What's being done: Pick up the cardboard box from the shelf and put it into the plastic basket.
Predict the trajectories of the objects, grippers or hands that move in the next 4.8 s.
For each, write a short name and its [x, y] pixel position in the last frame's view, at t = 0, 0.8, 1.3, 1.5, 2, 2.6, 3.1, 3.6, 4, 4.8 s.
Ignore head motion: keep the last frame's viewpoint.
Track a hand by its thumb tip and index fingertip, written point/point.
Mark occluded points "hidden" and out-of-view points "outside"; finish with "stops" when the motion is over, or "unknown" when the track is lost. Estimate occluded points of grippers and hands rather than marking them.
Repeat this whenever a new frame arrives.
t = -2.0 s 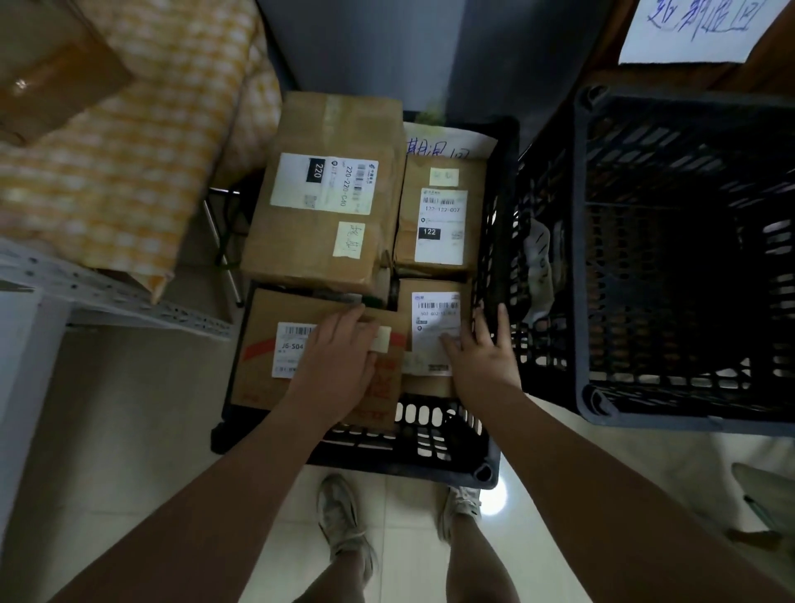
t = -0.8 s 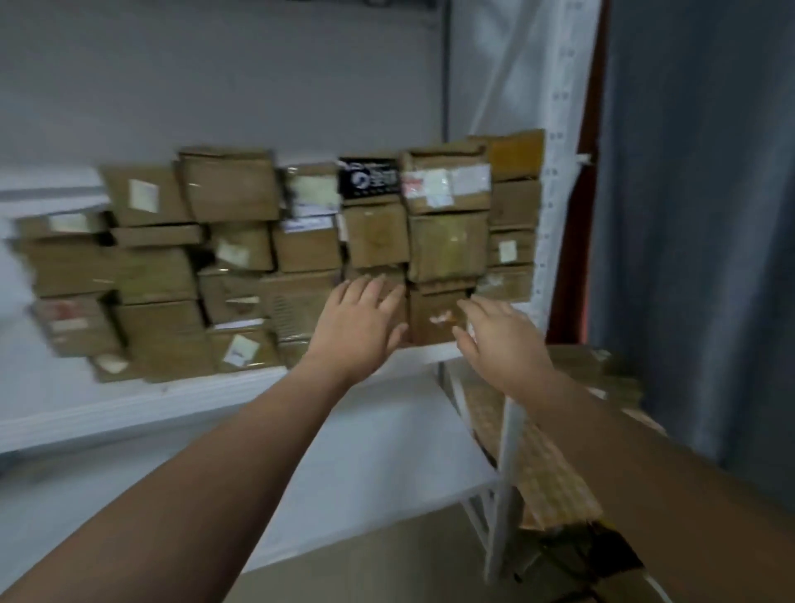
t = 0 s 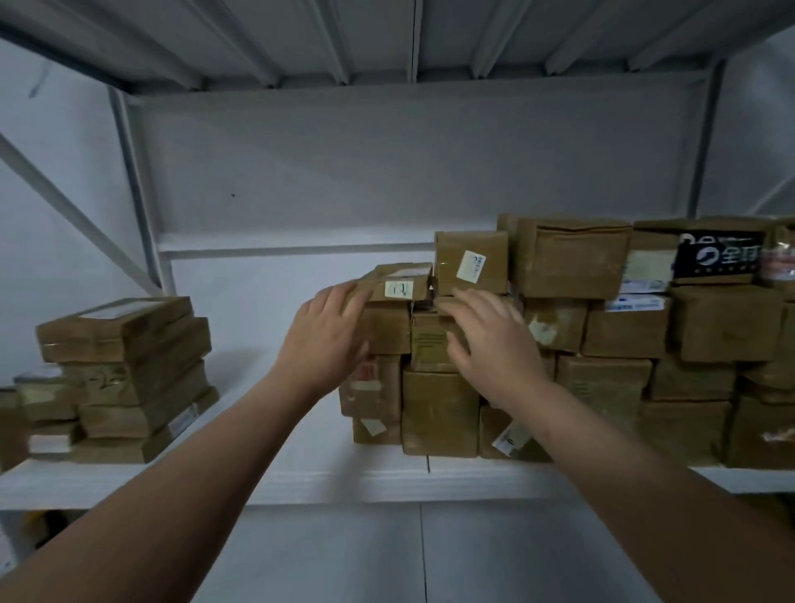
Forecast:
flat cardboard box with Happy New Year print: [397, 281] [312, 262] [254, 270] [232, 274] [212, 291] [152, 298] [152, 298] [144, 300] [133, 302] [133, 302]
cardboard box marked 4-3-37: [385, 328] [385, 328] [385, 328] [385, 328] [385, 328] [385, 328] [385, 328] [385, 328] [385, 328] [372, 317]
left hand: [368, 341]/[366, 285] [261, 288]/[258, 261] [138, 297]/[148, 269] [139, 315]/[119, 276] [100, 341]/[81, 292] [32, 348]/[47, 313] [109, 334]/[115, 302] [117, 343]/[113, 304] [223, 364]/[230, 333] [337, 313]/[339, 292]
right hand: [451, 334]/[440, 302] [341, 261]/[346, 231] [269, 272]/[302, 249] [238, 286]/[269, 266] [224, 299]/[248, 283] [144, 278]/[177, 261] [138, 323]/[156, 303] [191, 339]/[188, 335] [284, 344]/[279, 336] [367, 313]/[388, 279]

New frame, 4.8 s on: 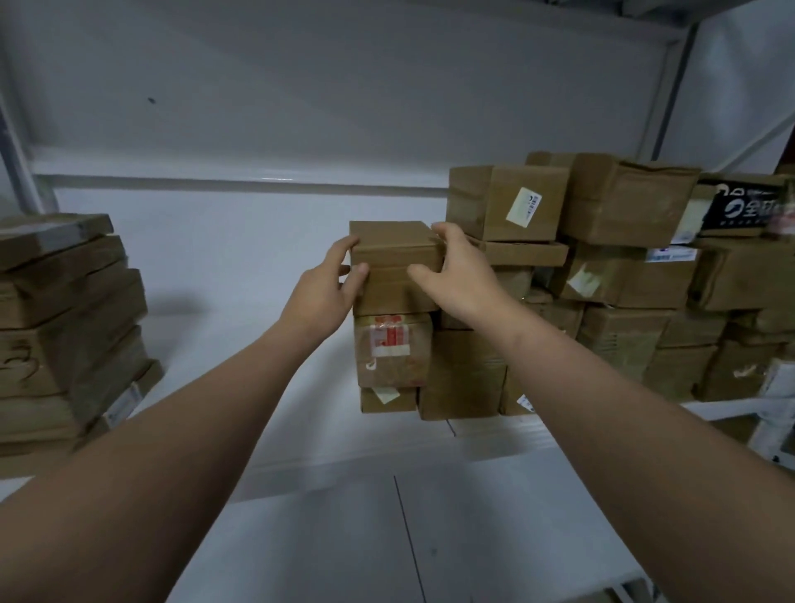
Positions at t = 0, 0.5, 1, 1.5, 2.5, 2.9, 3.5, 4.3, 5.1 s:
cardboard box marked 4-3-37: [394, 266] [380, 252] [337, 192] [295, 217] [248, 283] [189, 284] [179, 296] [128, 374] [108, 384]
left hand: [364, 259]/[358, 234] [330, 227]/[333, 228] [244, 198]/[294, 202] [241, 255]/[249, 216] [159, 228]/[174, 225] [131, 297]/[138, 281] [172, 359]/[161, 329] [130, 416]/[143, 373] [310, 394]/[310, 332]
right hand: [410, 260]/[429, 218] [418, 236]/[416, 240] [389, 241]/[396, 170] [341, 206]/[354, 199] [318, 258]/[323, 236] [278, 266]/[317, 230] [234, 328]/[264, 295] [186, 392]/[195, 356] [358, 386]/[348, 369]

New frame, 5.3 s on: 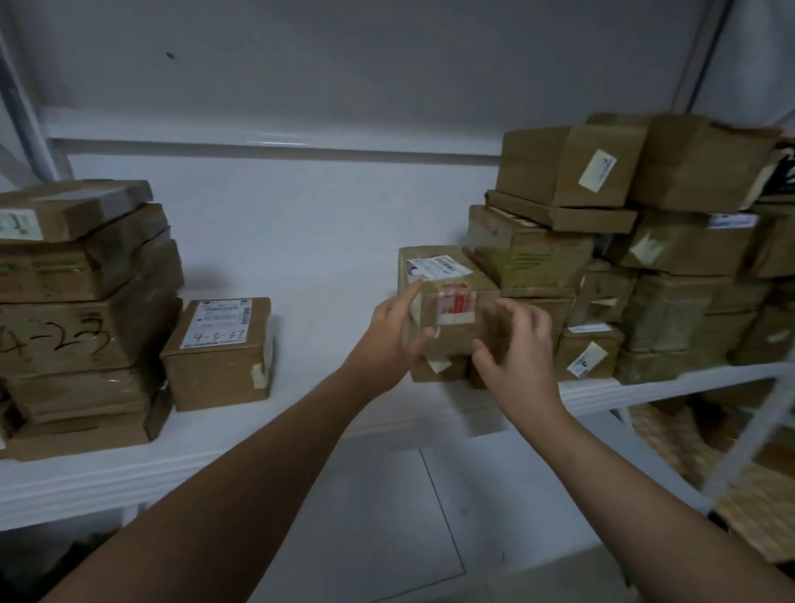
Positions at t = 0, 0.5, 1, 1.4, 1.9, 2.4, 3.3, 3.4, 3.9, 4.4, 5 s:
cardboard box with red-printed tape: [447, 298] [468, 291] [365, 292] [345, 276] [310, 285] [226, 290] [205, 296] stops
small cardboard box marked 4-3-16: [439, 368] [439, 368] [439, 368] [439, 368] [439, 368] [439, 368] [439, 368] [439, 368] [433, 338] [441, 339] [414, 350]
left hand: [435, 329]/[425, 279] [412, 325]/[421, 302] [297, 291]/[296, 273] [291, 298]/[276, 271] [263, 305]/[246, 271] [213, 347]/[194, 291] [216, 304]/[234, 262] [251, 315]/[270, 275] [436, 360]/[431, 313] [427, 355]/[427, 333] [402, 396]/[392, 363]
right hand: [476, 343]/[492, 302] [417, 340]/[469, 300] [405, 371]/[416, 297] [412, 350]/[408, 276] [352, 321]/[375, 268] [242, 317]/[255, 274] [290, 307]/[301, 257] [319, 316]/[332, 275] [468, 374]/[467, 350] [464, 372]/[455, 340] [440, 378]/[449, 368]

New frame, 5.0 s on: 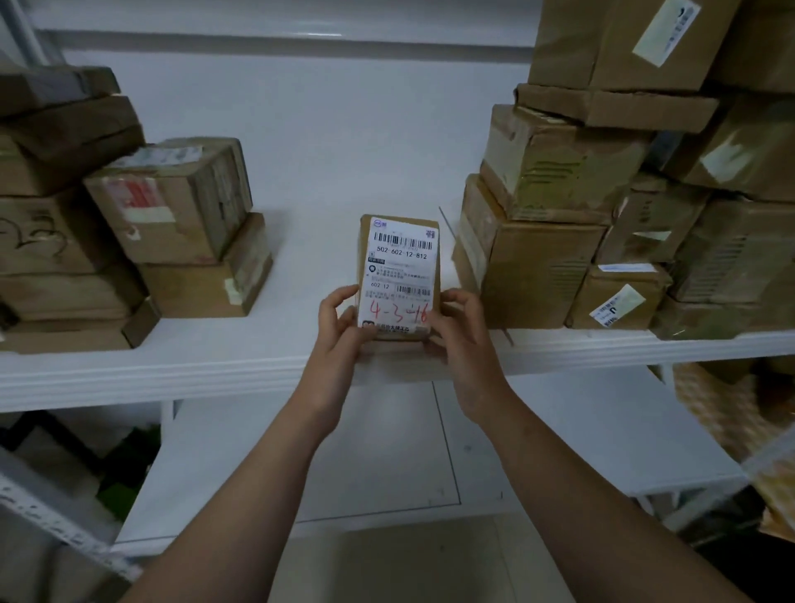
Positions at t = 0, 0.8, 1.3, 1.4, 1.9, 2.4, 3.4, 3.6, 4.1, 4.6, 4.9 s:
small cardboard box marked 4-3-16: [399, 277] [294, 254] [148, 76] [141, 91] [138, 117] stops
cardboard box with blue-topped label marked 4-1: [631, 44] [631, 44] [631, 44] [631, 44] [631, 44] [631, 44] [609, 60] outside outside outside [409, 64]
left hand: [375, 325]/[367, 288] [249, 299]/[252, 279] [47, 140]/[4, 68] [4, 140]/outside [24, 150]/outside [217, 91]/[227, 62] outside outside outside outside [429, 101]/[373, 18]
right hand: [423, 310]/[434, 300] [268, 335]/[327, 226] [115, 107]/[142, 19] [105, 116]/[132, 36] [93, 117]/[127, 50] [341, 78]/[318, 59] outside outside outside outside [494, 77]/outside

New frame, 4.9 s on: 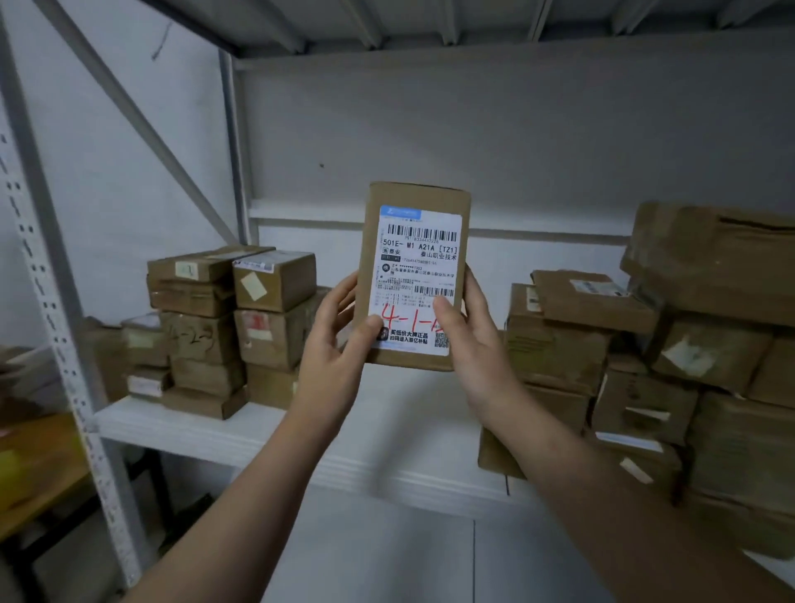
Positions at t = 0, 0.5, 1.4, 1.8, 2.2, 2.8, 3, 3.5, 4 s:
cardboard box with blue-topped label marked 4-1: [414, 275] [364, 333] [322, 378] [333, 388] stops
flat plain cardboard box with small label: [591, 300] [591, 300] [591, 300] [591, 300] [595, 299] [550, 284] [521, 274] [423, 286] [400, 300]
left hand: [380, 317]/[365, 274] [340, 373]/[329, 335] [296, 396]/[304, 378] [398, 386]/[410, 360] [574, 340]/[579, 275] [486, 341]/[498, 317] [500, 379]/[474, 316] [360, 275]/[343, 247] [340, 270]/[323, 235]
right hand: [435, 300]/[449, 256] [342, 390]/[364, 337] [337, 386]/[352, 362] [469, 371]/[470, 359] [634, 359]/[643, 338] [590, 312]/[582, 301] [512, 324]/[528, 304] [487, 302]/[522, 277] [480, 308]/[478, 286]

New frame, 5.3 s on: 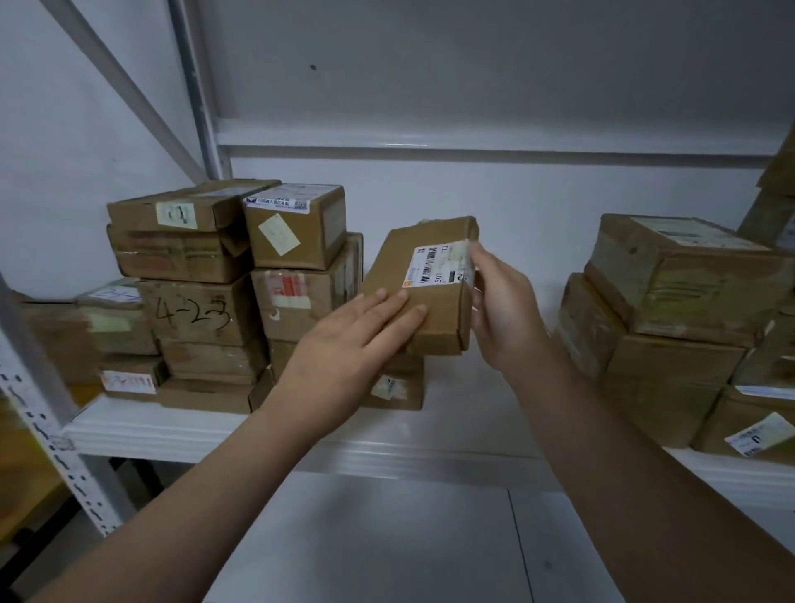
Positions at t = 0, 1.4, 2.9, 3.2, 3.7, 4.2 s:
flat plain cardboard box with small label: [422, 283] [393, 329] stops
cardboard box marked 4-3-41: [683, 276] [683, 276] [633, 196] [608, 198] [492, 211] [414, 250]
left hand: [381, 343]/[412, 301] [646, 316]/[636, 252] [668, 306]/[639, 245] [641, 309]/[597, 247] [520, 296]/[491, 240] [360, 282]/[361, 239]
right hand: [465, 254]/[448, 252] [757, 321]/[734, 315] outside/[792, 246] [756, 294]/[749, 248] [571, 326]/[654, 202] [417, 305]/[445, 242]

